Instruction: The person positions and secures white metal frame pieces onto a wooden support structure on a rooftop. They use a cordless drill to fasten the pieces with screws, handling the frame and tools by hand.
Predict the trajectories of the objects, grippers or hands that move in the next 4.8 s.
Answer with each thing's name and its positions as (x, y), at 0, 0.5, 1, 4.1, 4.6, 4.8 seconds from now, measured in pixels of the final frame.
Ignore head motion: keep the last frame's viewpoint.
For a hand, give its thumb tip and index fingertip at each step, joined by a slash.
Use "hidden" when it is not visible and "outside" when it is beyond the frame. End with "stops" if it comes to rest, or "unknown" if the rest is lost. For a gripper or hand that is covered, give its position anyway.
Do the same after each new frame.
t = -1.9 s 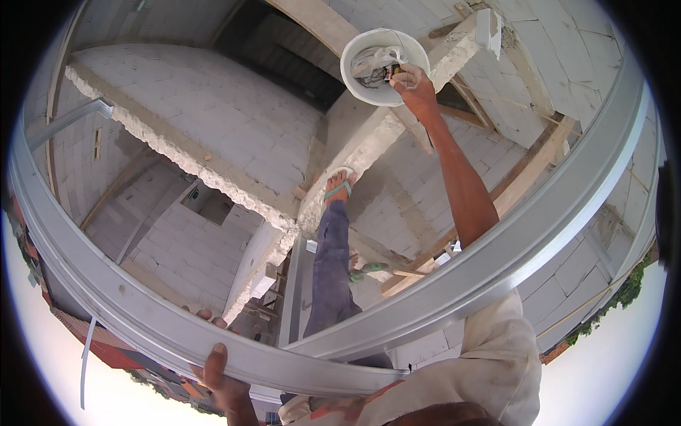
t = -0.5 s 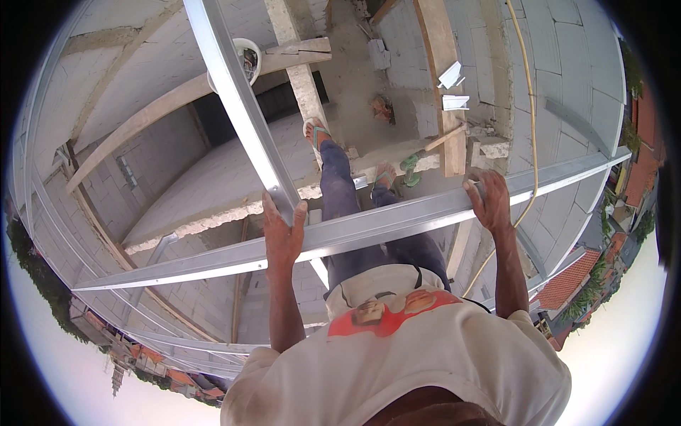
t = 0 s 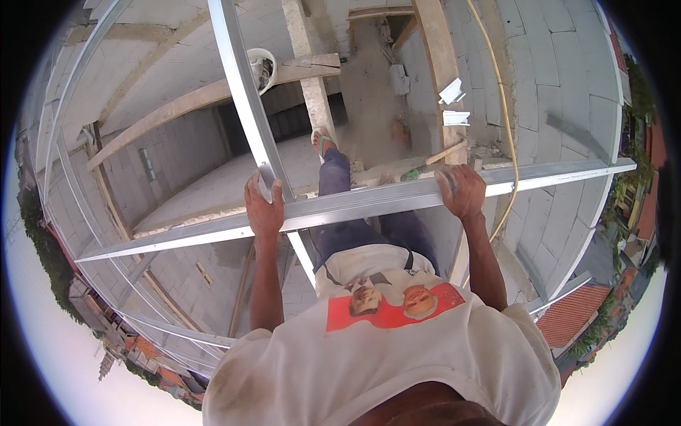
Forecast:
green cordless drill: (411, 175) hidden hidden (412, 176) (437, 192) (458, 174)
left hand: (278, 182)/(258, 173) (346, 191)/(338, 195) (346, 191)/(343, 187) unknown
right hand: (438, 174)/(446, 168) (454, 184)/(459, 180) (456, 209)/(465, 181) (411, 187)/(417, 178) (429, 199)/(429, 195) (447, 182)/(449, 175)

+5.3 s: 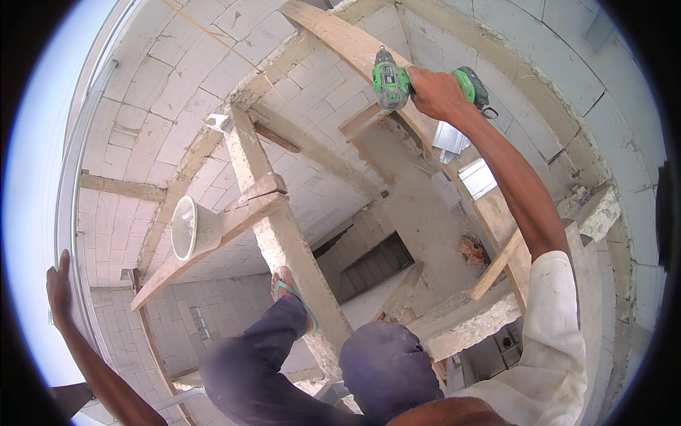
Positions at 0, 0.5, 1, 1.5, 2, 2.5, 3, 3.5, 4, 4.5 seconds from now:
green cordless drill: (392, 83) (378, 84) (383, 90) (388, 86) (389, 92) (397, 98) (408, 105) (433, 91) (423, 68) (411, 44)
left hand: (66, 252)/(56, 270) (68, 253)/(55, 280) (66, 256)/(54, 284) (62, 262)/(60, 292) (57, 193)/(51, 222) (67, 154)/(82, 158) (78, 140)/(90, 154) (69, 152)/(84, 168) (75, 160)/(85, 182) (80, 170)/(90, 177)
right hand: (422, 92)/(417, 78) (396, 79)/(394, 77) (402, 99)/(398, 76) (400, 90)/(398, 76) (403, 96)/(399, 73) (411, 106)/(407, 79) (418, 117)/(414, 82) (420, 113)/(428, 87) (418, 84)/(431, 68) (403, 52)/(421, 48)

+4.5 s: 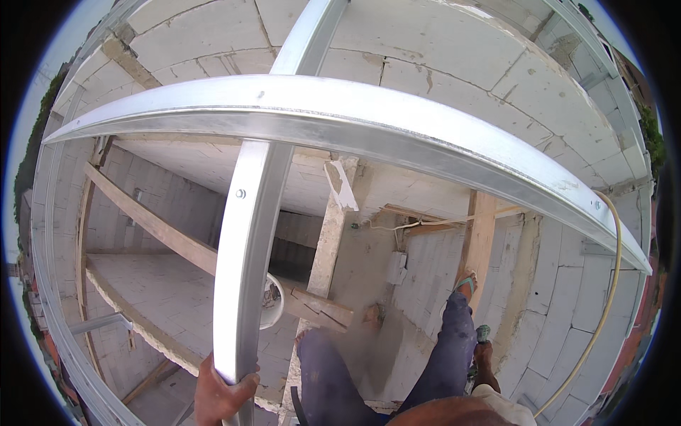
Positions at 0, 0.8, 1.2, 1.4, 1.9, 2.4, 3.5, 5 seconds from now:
green cordless drill: (482, 339) (435, 316) (421, 321) (421, 325) (406, 349) hidden (409, 352) (365, 374)
left hand: (255, 379)/(247, 358) (209, 229)/(230, 241) (248, 191)/(278, 208) (306, 248)/(274, 225) (230, 278)/(239, 270) (270, 321)/(264, 313) (268, 302)/(266, 297) (289, 303)/(294, 306)
right hand: (473, 345)/(482, 340) (440, 327)/(445, 306) (425, 336)/(425, 317) (424, 343)/(426, 322) (413, 362)/(408, 346) (419, 368)/(415, 352) (411, 366)/(409, 352) (359, 365)/(358, 370)

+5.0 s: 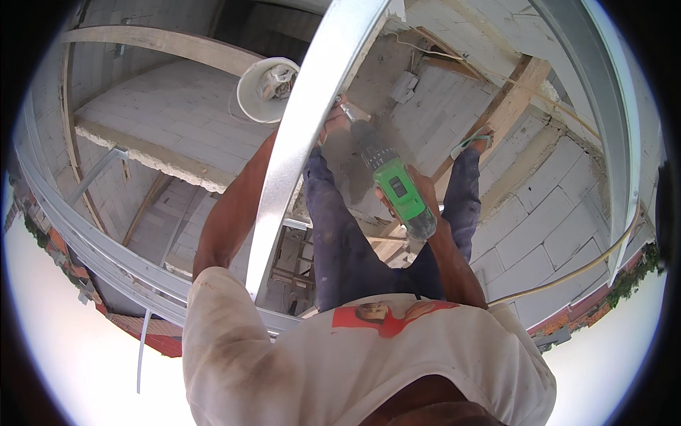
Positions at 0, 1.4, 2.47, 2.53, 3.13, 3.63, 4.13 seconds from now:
green cordless drill: (396, 186) (393, 190) (431, 228) (417, 224) (420, 181) (391, 170) (399, 172)
short white metal channel piece: (413, 226) (413, 226) (413, 226) (413, 226) (413, 226) (419, 204) (418, 207)
left hand: (328, 94)/(331, 98) (170, 96)/(215, 60) (440, 222)/(451, 204) (427, 215)/(436, 199) (412, 206)/(416, 191) (384, 205)/(385, 190) (392, 212)/(394, 197)
right hand: (392, 176)/(389, 180) (395, 190)/(414, 153) (479, 351)/(499, 342) (501, 350)/(513, 338) (418, 211)/(416, 216) (417, 199)/(423, 209) (421, 204)/(422, 211)

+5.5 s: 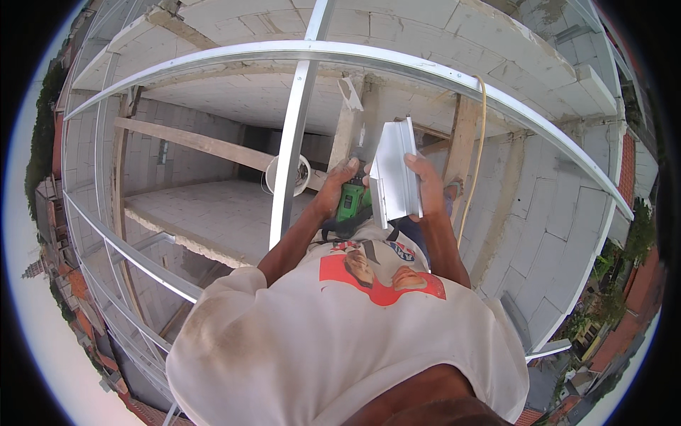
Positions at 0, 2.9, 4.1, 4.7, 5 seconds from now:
green cordless drill: (352, 202) (352, 154) (411, 165) (406, 174) (400, 155)
short white metal channel piece: (396, 170) (348, 126) (320, 98) (308, 74) (307, 72)
left hand: (352, 158)/(367, 164) (334, 107)/(350, 95) (307, 98)/(306, 101) (301, 71)/(293, 80) (300, 69)/(295, 71)
right hand: (409, 157)/(385, 146) (381, 168)/(366, 125) (388, 168)/(388, 178) (384, 177)/(387, 180) (379, 161)/(381, 160)

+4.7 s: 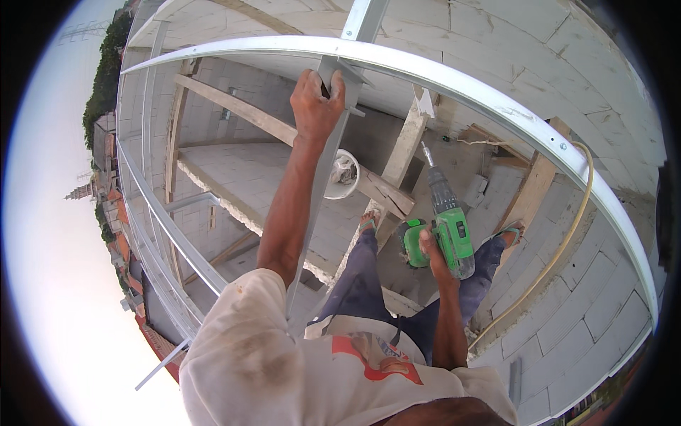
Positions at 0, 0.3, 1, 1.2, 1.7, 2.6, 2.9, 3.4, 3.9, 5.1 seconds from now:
green cordless drill: (451, 234) (449, 212) (442, 148) (435, 141) (434, 133) (439, 131) (445, 133) (451, 143) (452, 144) (445, 147)
short white metal channel piece: (340, 85) (338, 83) (331, 82) (329, 82) (330, 81) (324, 82) stops
left hand: (338, 75)/(323, 89) (337, 73)/(328, 76) (337, 73)/(332, 71) (336, 74)/(332, 70) (338, 75)/(333, 73) (335, 80)/(327, 76) (338, 82)/(327, 80) stops
right hand: (423, 232)/(427, 233) (421, 215)/(426, 211) (421, 162)/(414, 149) (414, 156)/(407, 145) (411, 147)/(403, 138) (415, 152)/(409, 140) (416, 153)/(410, 140) (423, 163)/(422, 155) (430, 160)/(435, 160) (429, 167)/(425, 149)

